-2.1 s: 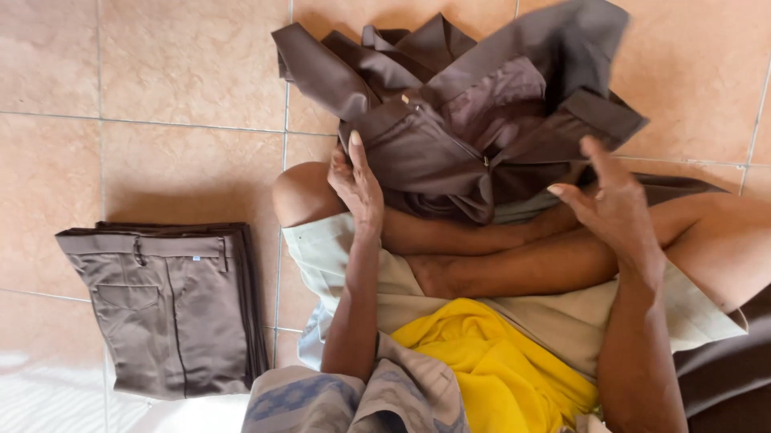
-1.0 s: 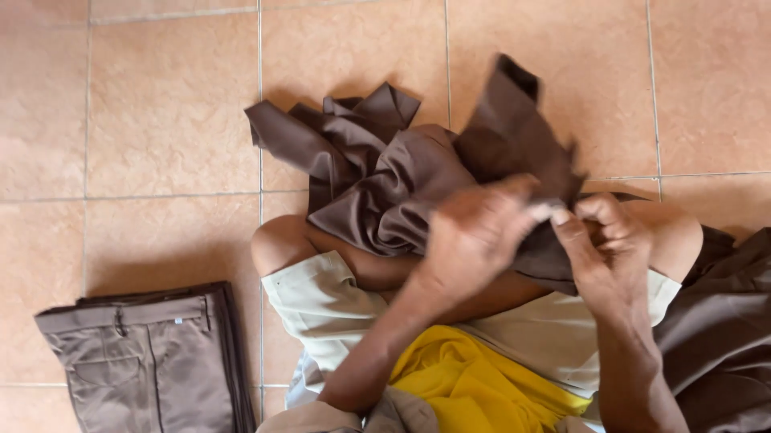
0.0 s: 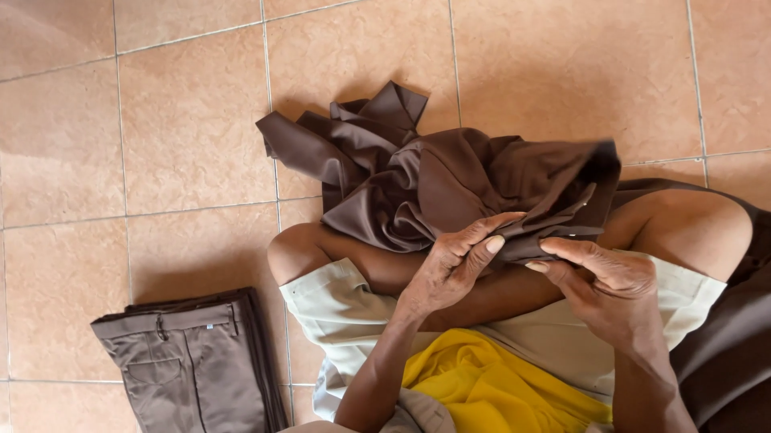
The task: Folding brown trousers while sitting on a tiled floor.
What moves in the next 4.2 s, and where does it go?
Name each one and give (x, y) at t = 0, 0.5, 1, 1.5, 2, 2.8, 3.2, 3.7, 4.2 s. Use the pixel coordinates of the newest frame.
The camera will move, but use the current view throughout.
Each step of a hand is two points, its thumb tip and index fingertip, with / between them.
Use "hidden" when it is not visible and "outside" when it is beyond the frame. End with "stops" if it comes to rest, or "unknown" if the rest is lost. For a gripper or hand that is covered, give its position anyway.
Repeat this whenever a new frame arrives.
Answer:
brown trousers: (452, 186) (446, 188) (369, 151) (417, 110) (478, 130) (457, 134) (462, 133) (447, 134) (438, 128)
left hand: (501, 245)/(517, 215) (518, 275)/(518, 223) (299, 168)/(299, 174) (295, 117)/(276, 121) (316, 206)/(311, 209) (302, 195)/(297, 202) (301, 195)/(297, 202) (290, 180)/(287, 186) (283, 180)/(269, 190)
right hand: (550, 270)/(548, 246) (539, 263)/(543, 235) (442, 250)/(482, 209) (563, 125)/(578, 82) (582, 174)/(590, 158) (548, 148)/(555, 123) (512, 125)/(505, 119) (504, 201)/(501, 187) (519, 165)/(512, 160)

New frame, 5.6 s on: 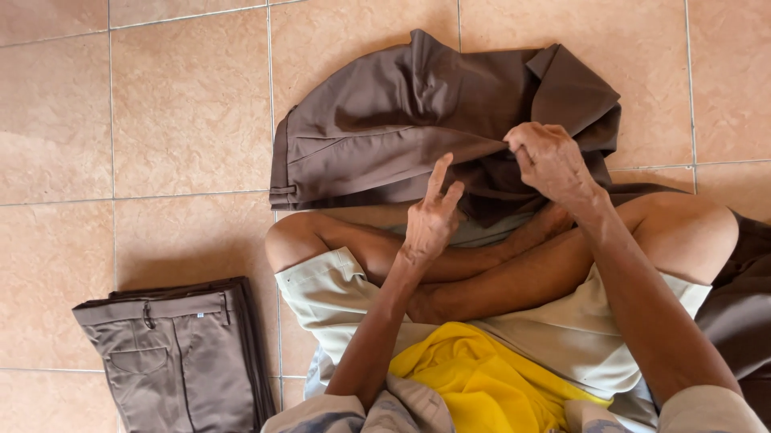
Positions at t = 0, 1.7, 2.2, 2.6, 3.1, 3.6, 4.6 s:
brown trousers: (452, 126) (476, 68) (438, 137) (421, 134) (430, 130) (432, 127) (407, 135)
left hand: (448, 194)/(460, 187) (289, 161)/(286, 162) (366, 218)/(368, 205) (339, 204)/(337, 202) (406, 177)/(385, 145) (488, 195)/(452, 133) (418, 178)/(359, 151)
right hand: (514, 141)/(514, 148) (658, 102)/(666, 79) (564, 167)/(564, 152) (525, 195)/(531, 187) (556, 146)/(577, 183) (546, 138)/(538, 103) (542, 134)/(563, 103)

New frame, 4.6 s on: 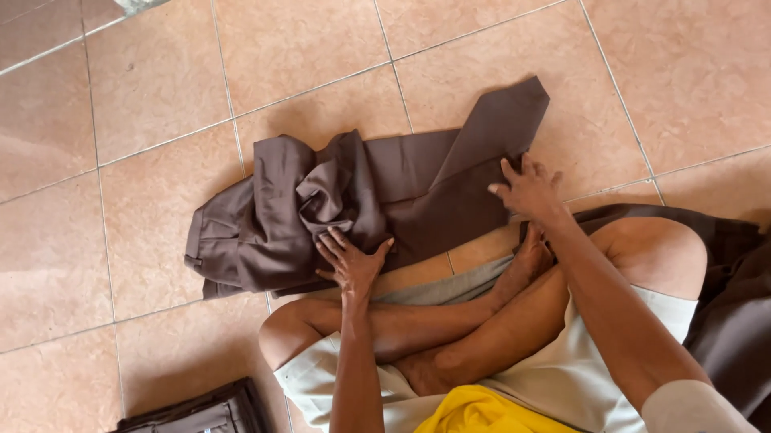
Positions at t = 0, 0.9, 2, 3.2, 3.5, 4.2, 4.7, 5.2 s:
brown trousers: (373, 204) (377, 199) (394, 207) (369, 204) (374, 203) (380, 200) stops
left hand: (393, 242)/(332, 228) (384, 241)/(321, 236) (340, 219)/(341, 216) (389, 240)/(362, 222) (388, 241)/(360, 224) (383, 237)/(356, 220) stops
right hand: (500, 180)/(513, 148) (532, 157)/(568, 148) (505, 154)/(511, 153) (505, 163)/(520, 131) (534, 97)/(556, 105) (573, 172)/(584, 166) (555, 161)/(572, 150) (565, 174)/(579, 183)

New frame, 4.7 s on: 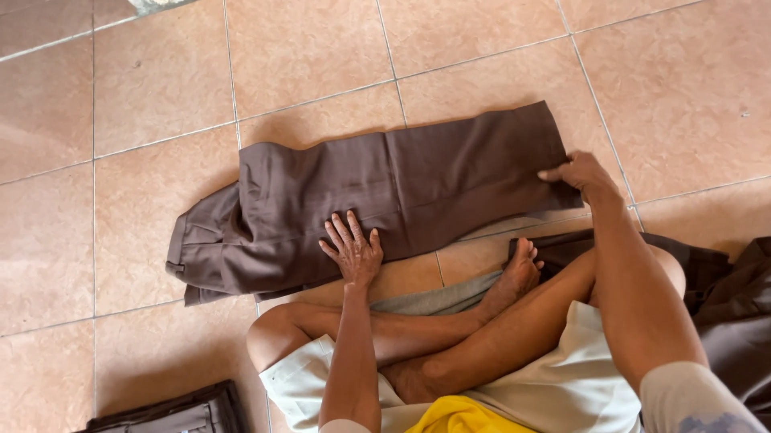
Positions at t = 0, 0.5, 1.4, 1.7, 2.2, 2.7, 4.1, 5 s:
brown trousers: (373, 196) (377, 200) (392, 193) (404, 198) (409, 200) (411, 192) (385, 201) (399, 193)
left hand: (374, 231)/(349, 213) (374, 234)/(346, 216) (425, 260)/(422, 250) (425, 263)/(427, 262) (427, 264)/(429, 264) (444, 275)/(445, 263) (398, 257)/(390, 247) (418, 228)/(413, 231)
right hand: (542, 170)/(558, 162) (552, 184)/(564, 194) (566, 184)/(584, 185) (577, 187)/(585, 192) (585, 174)/(593, 172) (582, 108)/(574, 101) (531, 186)/(544, 192) (551, 176)/(570, 184)

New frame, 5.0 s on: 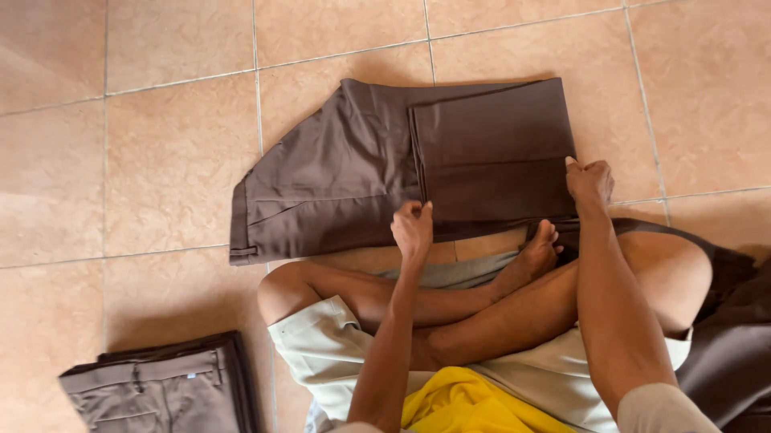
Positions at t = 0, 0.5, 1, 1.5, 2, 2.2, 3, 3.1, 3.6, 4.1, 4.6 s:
brown trousers: (410, 168) (433, 181) (427, 166) (426, 166) (412, 162) (415, 160) (404, 154) (405, 162) (419, 163) (410, 159) (412, 151)
left hand: (429, 206)/(423, 209) (457, 227)/(453, 229) (263, 158)/(264, 171) (294, 166)/(309, 167) (301, 182)/(260, 159) (272, 169)/(263, 193) (252, 174)/(212, 170) (291, 174)/(255, 157) (312, 187)/(293, 172) (306, 199)/(298, 192) (268, 190)/(269, 187)
right hand: (563, 164)/(580, 173) (548, 156)/(593, 139) (414, 217)/(429, 180) (425, 218)/(435, 178) (419, 216)/(432, 175) (416, 215)/(429, 175) (417, 215)/(431, 175) (421, 216)/(431, 177) (422, 218)/(436, 180) (426, 216)/(440, 175) (428, 212)/(434, 172)

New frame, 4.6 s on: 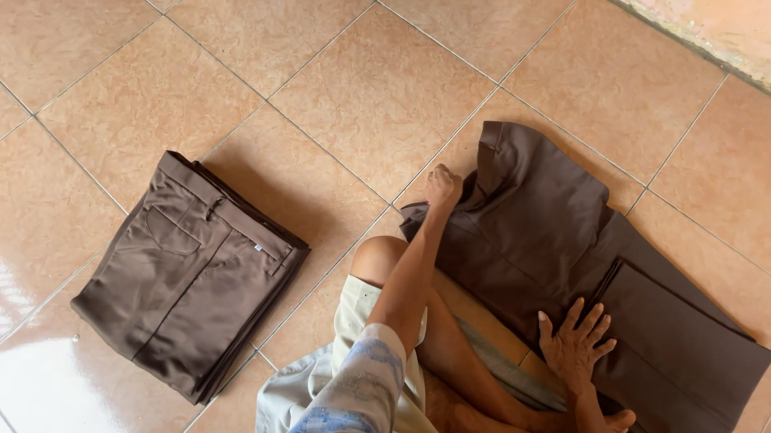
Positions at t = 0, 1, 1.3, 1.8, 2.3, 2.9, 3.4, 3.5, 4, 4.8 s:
brown trousers: (584, 265) (570, 270) (570, 270) (570, 270) (570, 270) (570, 270) (570, 270) (570, 270) (570, 270) (601, 280)
left hand: (449, 178)/(449, 176) (470, 208)/(468, 182) (511, 262)/(524, 228) (513, 289)/(522, 260) (528, 294)/(538, 267) (510, 297)/(519, 262) (495, 295)/(495, 255) (491, 295)/(492, 256) (470, 259)/(471, 249) (451, 235)/(438, 241)
right hand: (540, 315)/(586, 296) (543, 313)/(588, 297) (539, 309)/(579, 297) (563, 309)/(604, 300) (563, 295)/(607, 291) (544, 289)/(590, 283) (567, 308)/(590, 297) (582, 323)/(588, 304) (593, 335)/(620, 321) (577, 331)/(600, 311)

